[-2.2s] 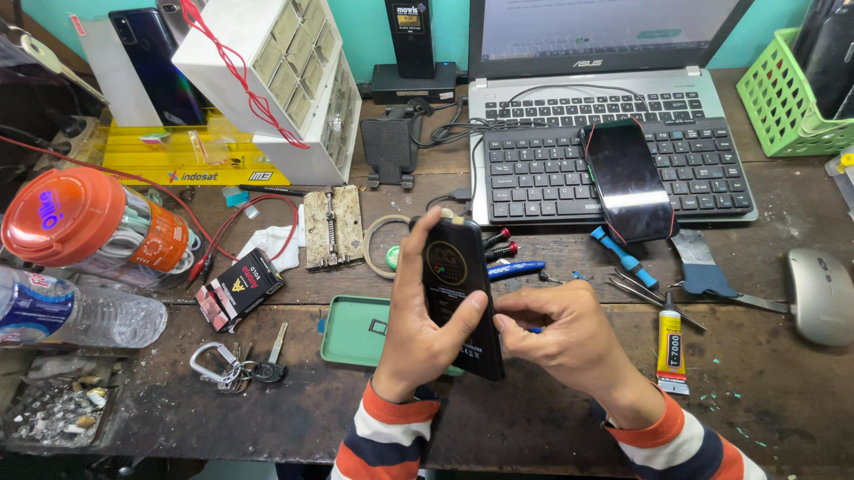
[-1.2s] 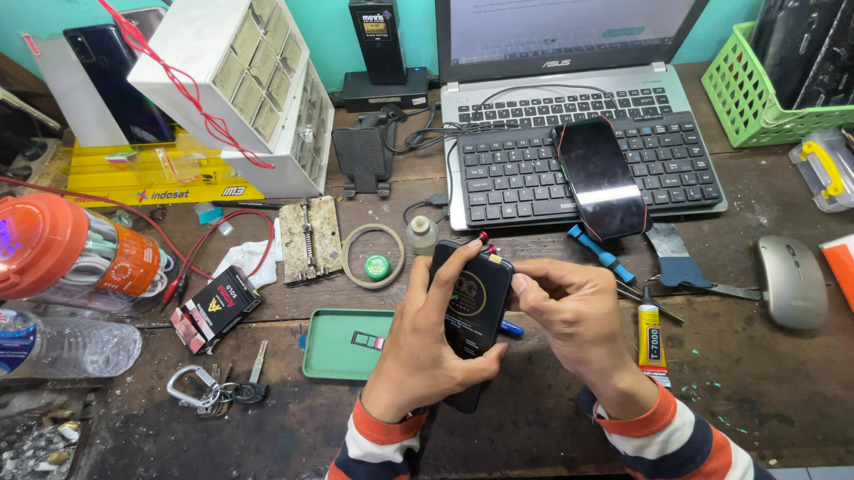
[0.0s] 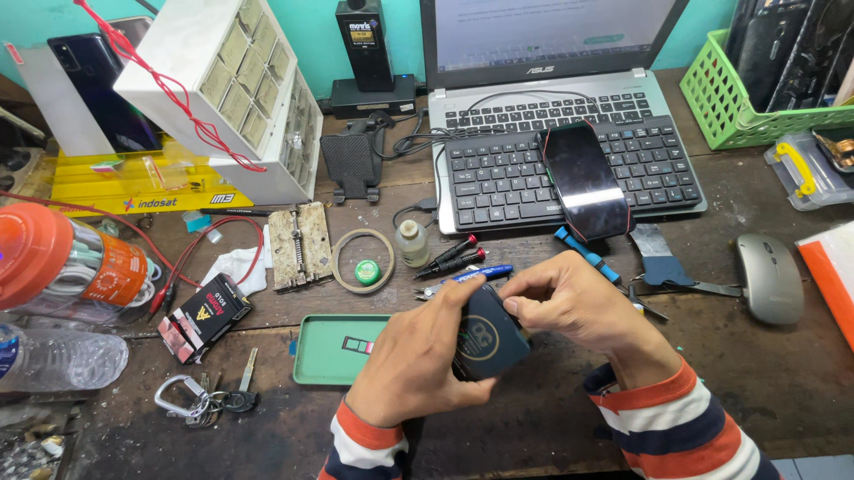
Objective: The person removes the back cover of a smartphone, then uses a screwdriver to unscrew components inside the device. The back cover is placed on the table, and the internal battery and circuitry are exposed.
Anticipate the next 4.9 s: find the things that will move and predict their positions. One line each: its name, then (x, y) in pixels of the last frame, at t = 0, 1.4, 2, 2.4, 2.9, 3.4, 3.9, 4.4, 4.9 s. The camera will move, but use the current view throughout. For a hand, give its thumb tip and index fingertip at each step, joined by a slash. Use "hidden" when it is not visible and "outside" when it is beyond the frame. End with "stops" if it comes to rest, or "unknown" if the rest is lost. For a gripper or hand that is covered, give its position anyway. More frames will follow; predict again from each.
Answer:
black smartphone body: (480, 340) (433, 329) (457, 334) (433, 329) (396, 334) (402, 332) (397, 341) (379, 350) (358, 357)
dark phone back cover: hidden hidden (465, 334) (443, 333) (404, 333) (410, 332) (421, 333) (410, 332) (414, 328)
left hand: (491, 376)/(482, 278) (477, 341)/(417, 251) (499, 337)/(444, 261) (477, 330)/(406, 260) (407, 286)/(347, 272) (417, 287)/(355, 269) (413, 291)/(360, 270) (360, 296)/(354, 273) (316, 302)/(357, 293)
right hand: (503, 304)/(491, 314) (496, 296)/(468, 286) (497, 292)/(482, 290) (487, 298)/(464, 283) (440, 379)/(421, 347) (450, 368)/(439, 360) (444, 362)/(426, 357) (442, 358)/(426, 350) (443, 352)/(444, 351)

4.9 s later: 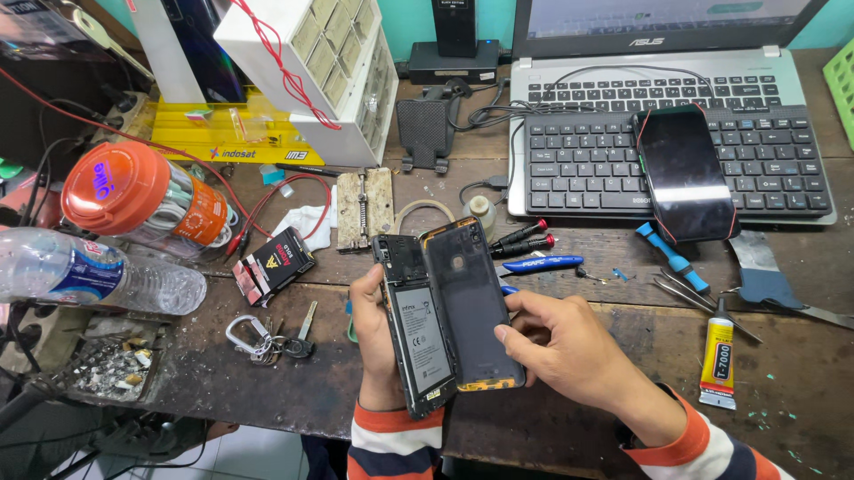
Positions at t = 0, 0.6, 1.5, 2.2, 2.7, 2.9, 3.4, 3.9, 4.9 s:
black smartphone body: (415, 325) (402, 326) (308, 342) (320, 338) (323, 335) (327, 334) (327, 335) (390, 339) (536, 321)
dark phone back cover: (472, 305) (482, 296) (468, 320) (445, 319) (443, 320) (442, 319) (497, 344) (552, 341) (585, 351)
blue precision screwdriver: (674, 257) (674, 257) (674, 257) (674, 257) (674, 257) (674, 257) (674, 257) (674, 257) (743, 139)
green phone case: (352, 320) (352, 320) (352, 320) (352, 320) (413, 350) (428, 346) (486, 369) (543, 367) hidden
left hand: (380, 265)/(421, 262) (364, 291)/(402, 223) (253, 325)/(274, 246) (264, 320)/(295, 245) (267, 318)/(295, 243) (271, 317)/(300, 241) (272, 319)/(304, 241) (350, 316)/(407, 248) (525, 302)/(569, 228)
right hand: (499, 334)/(500, 333) (510, 324)/(502, 320) (492, 310)/(483, 306) (452, 292)/(466, 293) (465, 364)/(465, 313) (464, 368)/(463, 318) (539, 393)/(539, 345) (591, 392)/(600, 335) (719, 166)/outside

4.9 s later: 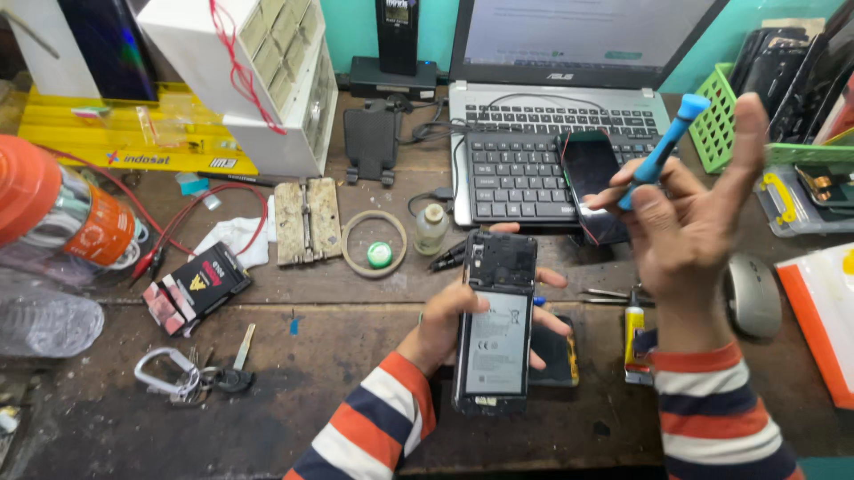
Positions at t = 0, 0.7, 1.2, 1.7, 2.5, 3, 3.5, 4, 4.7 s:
blue precision screwdriver: (659, 156) (662, 223) (645, 246) (635, 255) (615, 255) (620, 253) stops
left hand: (488, 304)/(519, 234) (492, 312)/(518, 242) (494, 316)/(517, 244) (497, 315)/(518, 243) (508, 307)/(519, 237) stops
right hand: (642, 178)/(747, 106) (636, 227)/(723, 203) (619, 243)/(709, 240) (601, 256)/(692, 261) (616, 266)/(670, 259) (622, 269)/(680, 247) (626, 268)/(678, 246) (623, 260)/(679, 230) (624, 266)/(679, 225)

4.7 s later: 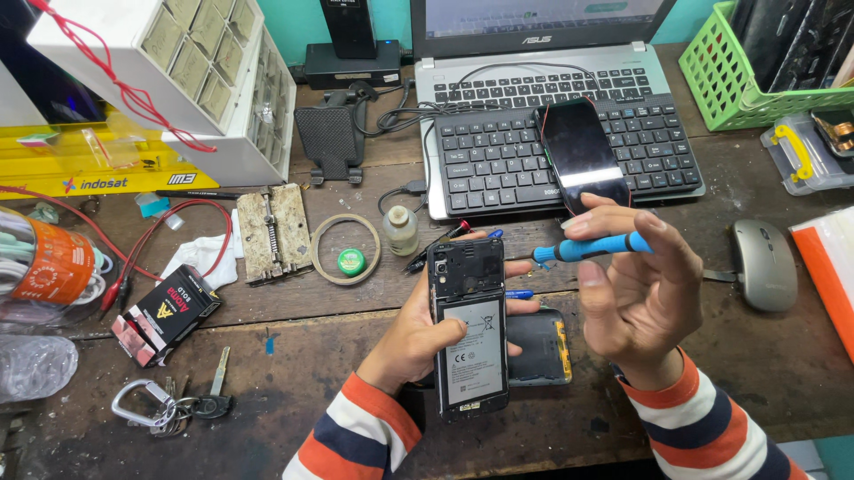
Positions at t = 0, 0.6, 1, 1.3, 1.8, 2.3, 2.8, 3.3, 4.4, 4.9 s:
blue precision screwdriver: (587, 248) (584, 252) (581, 253) (580, 252) (575, 255) (575, 250) (580, 248) (580, 245) (581, 245) (618, 238)
left hand: (472, 322)/(487, 237) (468, 325)/(484, 236) (468, 323)/(484, 237) (471, 325)/(485, 238) (471, 324)/(486, 239) (469, 321)/(485, 237) (472, 321)/(486, 238) (471, 321)/(487, 238) (475, 318)/(484, 238) (465, 315)/(497, 257)
right hand: (595, 266)/(647, 222) (590, 264)/(641, 231) (599, 262)/(635, 231) (597, 264)/(634, 230) (582, 269)/(623, 246) (590, 258)/(630, 227) (585, 262)/(635, 229) (588, 254)/(631, 221) (587, 258)/(633, 224) (604, 250)/(694, 201)

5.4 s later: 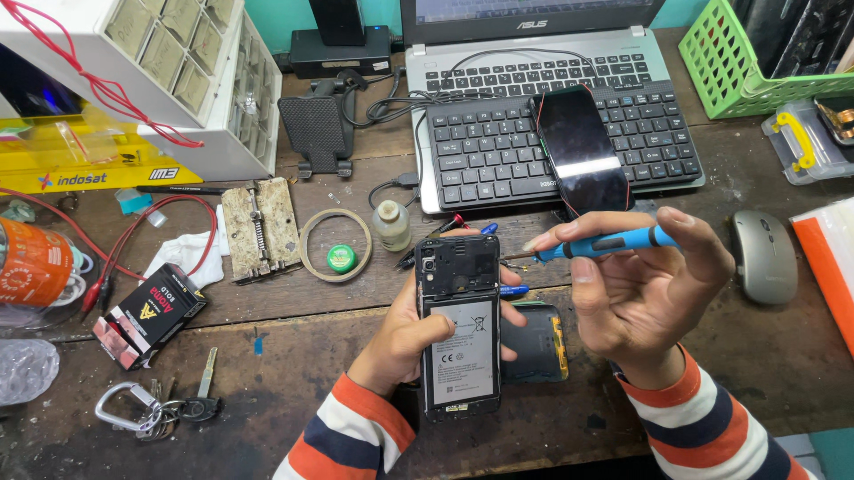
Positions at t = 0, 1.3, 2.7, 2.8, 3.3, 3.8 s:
blue precision screwdriver: (598, 245) (572, 249) (603, 241) (601, 240) (608, 233) (602, 238)
left hand: (457, 317)/(475, 235) (461, 317)/(483, 248) (463, 315)/(491, 251) (464, 317)/(488, 246) (469, 321)/(497, 266) (469, 322)/(486, 245)
right hand: (583, 254)/(666, 224) (607, 252)/(634, 223) (591, 250)/(670, 203) (587, 248)/(664, 203) (590, 240)/(674, 198) (584, 246)/(665, 208)

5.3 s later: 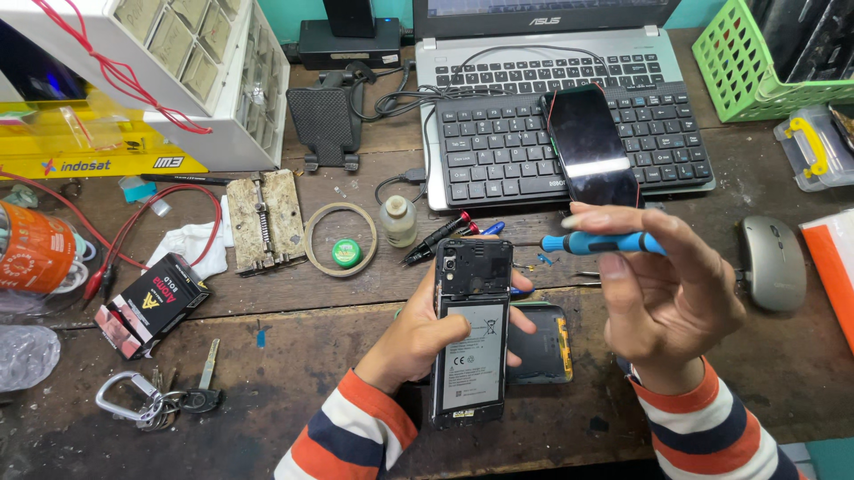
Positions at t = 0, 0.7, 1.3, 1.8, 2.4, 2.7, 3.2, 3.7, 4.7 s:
blue precision screwdriver: (594, 243) (597, 238) (593, 239) (594, 238) (597, 238) (600, 236) (600, 236) (599, 238) (605, 230)
right hand: (613, 253)/(654, 211) (629, 246)/(653, 200) (616, 245)/(656, 212) (622, 245)/(644, 214) (610, 238)/(648, 210) (623, 248)/(660, 201) (623, 239)/(657, 206) (618, 243)/(661, 215) (603, 241)/(666, 197)

